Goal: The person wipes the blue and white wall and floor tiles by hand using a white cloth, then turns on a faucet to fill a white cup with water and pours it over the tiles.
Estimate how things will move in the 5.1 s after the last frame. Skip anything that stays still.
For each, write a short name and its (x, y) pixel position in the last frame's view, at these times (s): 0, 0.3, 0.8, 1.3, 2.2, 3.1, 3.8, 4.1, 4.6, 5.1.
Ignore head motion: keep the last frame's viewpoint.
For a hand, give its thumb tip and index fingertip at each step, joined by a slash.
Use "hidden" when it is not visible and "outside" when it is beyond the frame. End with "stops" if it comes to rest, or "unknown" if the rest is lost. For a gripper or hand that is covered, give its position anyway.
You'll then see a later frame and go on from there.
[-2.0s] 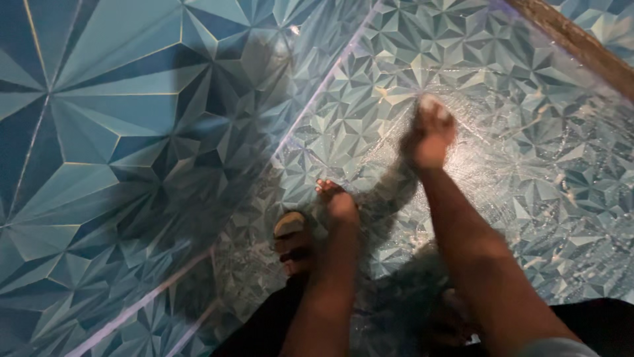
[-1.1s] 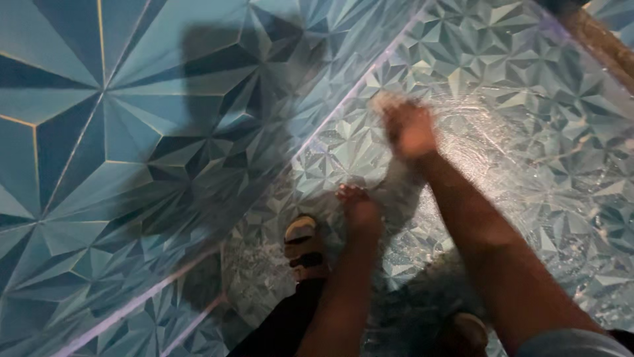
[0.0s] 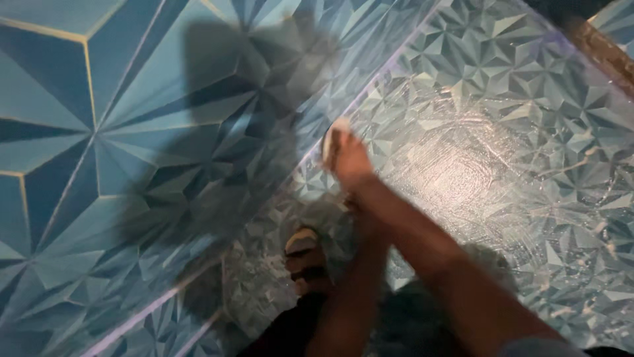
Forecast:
white oval scrub brush: (338, 140) (426, 83) (578, 138) (521, 124) (476, 132) (492, 49) (417, 54) outside (620, 105) (558, 81)
left hand: (392, 209)/(367, 189) (396, 220)/(365, 192) (403, 208)/(381, 173) (440, 188)/(419, 136) (434, 151)/(437, 148) (404, 136)/(399, 117) (402, 119)/(391, 110) (419, 137)/(413, 121) (422, 109)/(402, 102) (413, 134)/(420, 111)
right hand: (326, 162)/(350, 128) (420, 111)/(420, 84) (549, 152)/(572, 130) (510, 137)/(532, 119) (461, 156)/(470, 125) (436, 90)/(430, 70) (410, 78)/(418, 53) (466, 3)/outside (573, 106)/(618, 91) (533, 100)/(556, 75)

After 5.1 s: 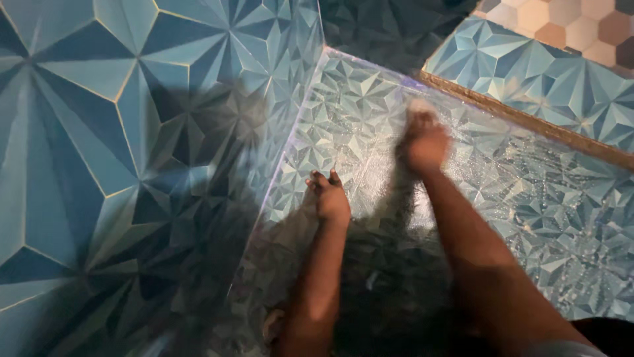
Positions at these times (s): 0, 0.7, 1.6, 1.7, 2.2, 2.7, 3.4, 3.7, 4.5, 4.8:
white oval scrub brush: (421, 117) (395, 89) (370, 134) (419, 128) (366, 166) (469, 148) (368, 123) (359, 106) (488, 137) (511, 147)
left hand: (333, 191)/(331, 170) (344, 195)/(332, 169) (348, 196)/(333, 168) (347, 196)/(331, 167) (346, 193)/(329, 170) (330, 192)/(326, 172) (336, 187)/(329, 172) (334, 179)/(320, 174) (345, 191)/(324, 170) (398, 190)/(393, 165)
right hand: (411, 136)/(418, 113) (390, 111)/(387, 90) (370, 154)/(370, 138) (411, 144)/(416, 134) (373, 185)/(374, 168) (454, 151)/(474, 142) (368, 132)/(366, 113) (358, 122)/(358, 99) (474, 150)/(488, 134) (492, 164)/(502, 151)

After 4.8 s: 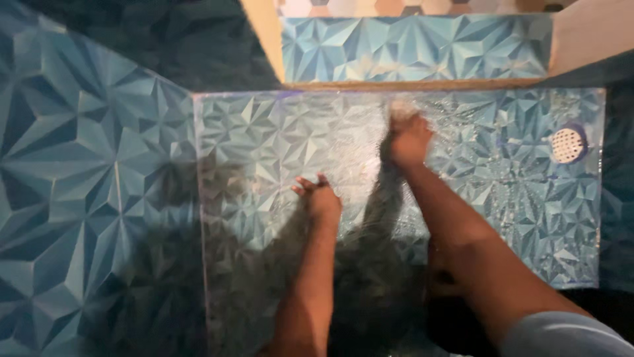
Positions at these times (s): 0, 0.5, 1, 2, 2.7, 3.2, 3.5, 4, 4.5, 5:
white oval scrub brush: (403, 115) (429, 112) (475, 111) (347, 71) (390, 60) (368, 65) (373, 75) (345, 79) (348, 64) (468, 42)
left hand: (330, 193)/(315, 173) (353, 191)/(338, 170) (399, 167)/(398, 145) (370, 151)/(362, 125) (363, 148)/(352, 133) (370, 150)/(366, 129) (368, 151)/(362, 128) (374, 151)/(364, 131) (372, 147)/(365, 125) (373, 148)/(366, 123)
right hand: (395, 136)/(398, 121) (432, 126)/(424, 112) (460, 120)/(477, 108) (348, 89)/(346, 64) (373, 85)/(376, 69) (370, 76)/(369, 49) (374, 85)/(370, 57) (350, 102)/(348, 67) (356, 76)/(363, 54) (446, 56)/(459, 33)

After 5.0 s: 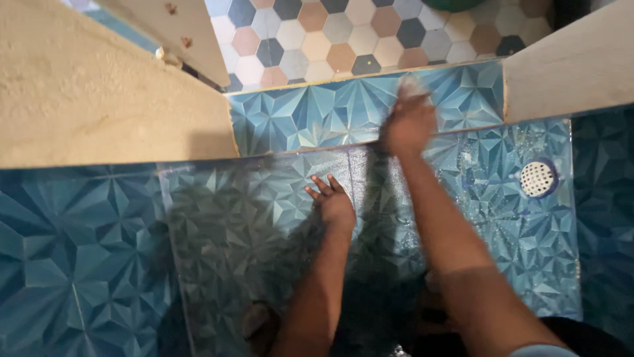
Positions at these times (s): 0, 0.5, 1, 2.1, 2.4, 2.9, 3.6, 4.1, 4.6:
white oval scrub brush: (411, 95) (471, 72) (444, 78) (375, 112) (358, 126) (393, 115) (367, 131) (371, 133) (386, 130)
left hand: (336, 200)/(326, 175) (334, 196)/(329, 174) (336, 195)/(335, 174) (327, 198)/(325, 178) (319, 209)/(301, 185) (328, 210)/(313, 185) (353, 192)/(337, 167) (355, 207)/(339, 179) (365, 195)/(350, 170)
right hand: (392, 110)/(401, 88) (453, 89)/(469, 64) (424, 90)/(442, 78) (368, 125)/(380, 106) (350, 141)/(348, 125) (377, 125)/(392, 115) (370, 134)/(386, 122) (373, 154)/(373, 130) (380, 150)/(387, 122)

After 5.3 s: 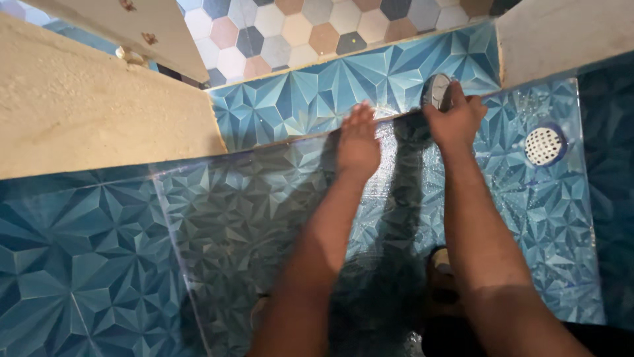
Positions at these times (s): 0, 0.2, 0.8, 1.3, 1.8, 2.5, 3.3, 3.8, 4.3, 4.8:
white oval scrub brush: (441, 95) (434, 92) (376, 94) (339, 89) (285, 125) (462, 71) (477, 202) (477, 272) (464, 299) (423, 294)
left hand: (376, 139)/(370, 109) (388, 135)/(382, 104) (334, 149)/(305, 122) (313, 159)/(283, 127) (282, 161)/(252, 131) (300, 142)/(285, 119) (376, 208)/(390, 180) (382, 224)/(386, 170) (376, 220)/(381, 167) (384, 253)/(390, 191)
right hand: (426, 106)/(455, 83) (421, 104)/(447, 77) (367, 111)/(376, 77) (330, 109)/(332, 74) (288, 129)/(286, 105) (444, 74)/(461, 48) (459, 199)/(484, 189) (463, 266)/(487, 260) (439, 293)/(452, 288) (415, 295)/(427, 284)

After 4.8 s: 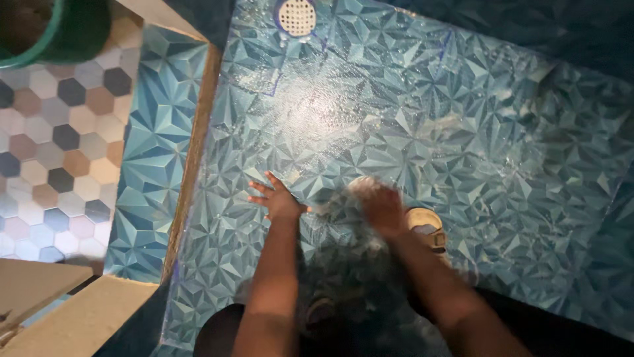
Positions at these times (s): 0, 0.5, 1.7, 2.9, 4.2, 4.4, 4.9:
white oval scrub brush: (369, 192) (338, 226) (290, 197) (248, 151) outside outside hidden
left hand: (314, 205)/(265, 171) (302, 198)/(265, 167) (294, 212)/(245, 204) (289, 203)/(249, 198) outside unknown
right hand: (365, 199)/(362, 183) (346, 225)/(338, 211) (303, 186)/(292, 175) (272, 154)/(249, 149) outside outside unknown

